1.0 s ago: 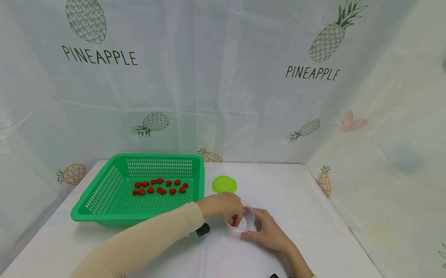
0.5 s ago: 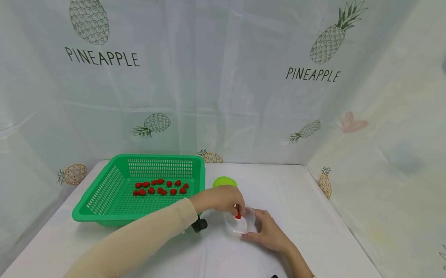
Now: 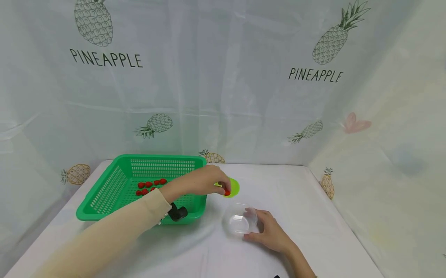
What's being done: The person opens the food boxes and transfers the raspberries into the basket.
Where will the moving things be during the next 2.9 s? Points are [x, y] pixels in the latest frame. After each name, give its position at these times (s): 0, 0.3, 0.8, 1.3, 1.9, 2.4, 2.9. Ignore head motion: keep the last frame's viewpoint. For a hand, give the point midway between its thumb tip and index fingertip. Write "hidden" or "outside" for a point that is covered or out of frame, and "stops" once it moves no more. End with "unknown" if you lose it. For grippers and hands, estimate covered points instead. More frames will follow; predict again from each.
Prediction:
red raspberry: [227, 193] [206, 176] [170, 171] [153, 183] [140, 187] [134, 190] [134, 192]
left hand: [227, 197] [205, 181] [169, 176] [149, 187] [136, 188] [128, 192] [128, 195]

